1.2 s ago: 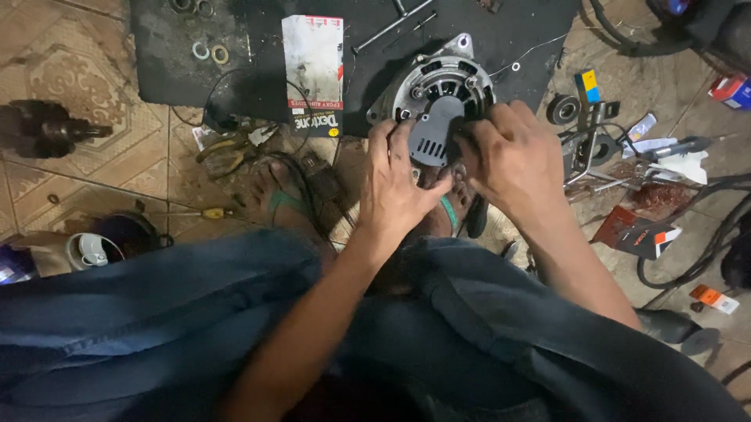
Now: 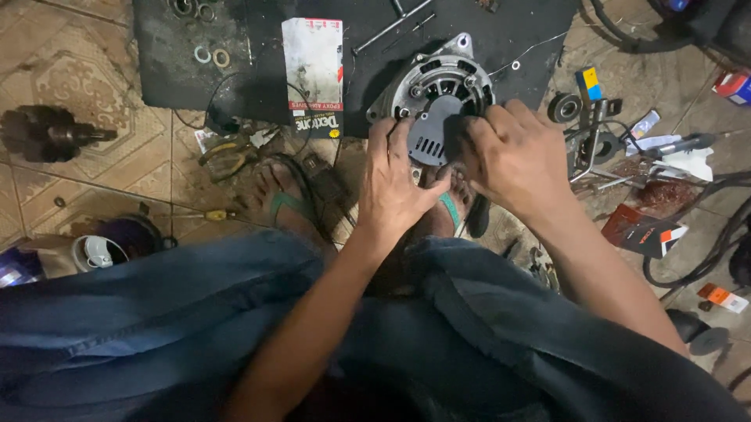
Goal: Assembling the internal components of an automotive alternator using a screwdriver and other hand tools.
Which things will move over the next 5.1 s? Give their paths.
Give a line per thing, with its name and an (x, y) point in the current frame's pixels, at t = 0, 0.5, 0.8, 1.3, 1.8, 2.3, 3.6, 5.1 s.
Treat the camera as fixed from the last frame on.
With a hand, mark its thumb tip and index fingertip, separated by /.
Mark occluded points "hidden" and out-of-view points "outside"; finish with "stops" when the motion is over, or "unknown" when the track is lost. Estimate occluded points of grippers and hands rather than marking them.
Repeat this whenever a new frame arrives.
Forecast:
small dark piece of sandpaper: (461, 141) (452, 136) (453, 135) (452, 134) (457, 135) (462, 129) (450, 118) hidden
right hand: (468, 143)/(475, 125) (461, 129)/(477, 127) (452, 138)/(477, 123) (461, 134)/(480, 130) (462, 134)/(480, 131) (464, 137)/(483, 133) (430, 129)/(436, 112) (431, 118)/(444, 113)

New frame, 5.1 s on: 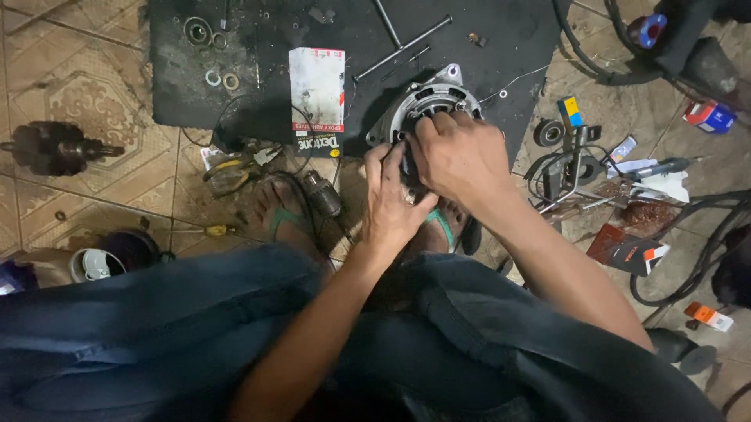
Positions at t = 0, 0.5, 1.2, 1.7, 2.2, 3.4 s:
left hand: (434, 191)/(405, 145) (438, 192)/(406, 146) (440, 194)/(406, 147) (436, 196)/(406, 147) (435, 195)/(408, 149) (427, 191)/(427, 182)
right hand: (422, 143)/(434, 138) (423, 141)/(433, 136) (424, 139)/(434, 136) (428, 146)/(438, 134) (427, 143)/(438, 140) (457, 201)/(473, 175)

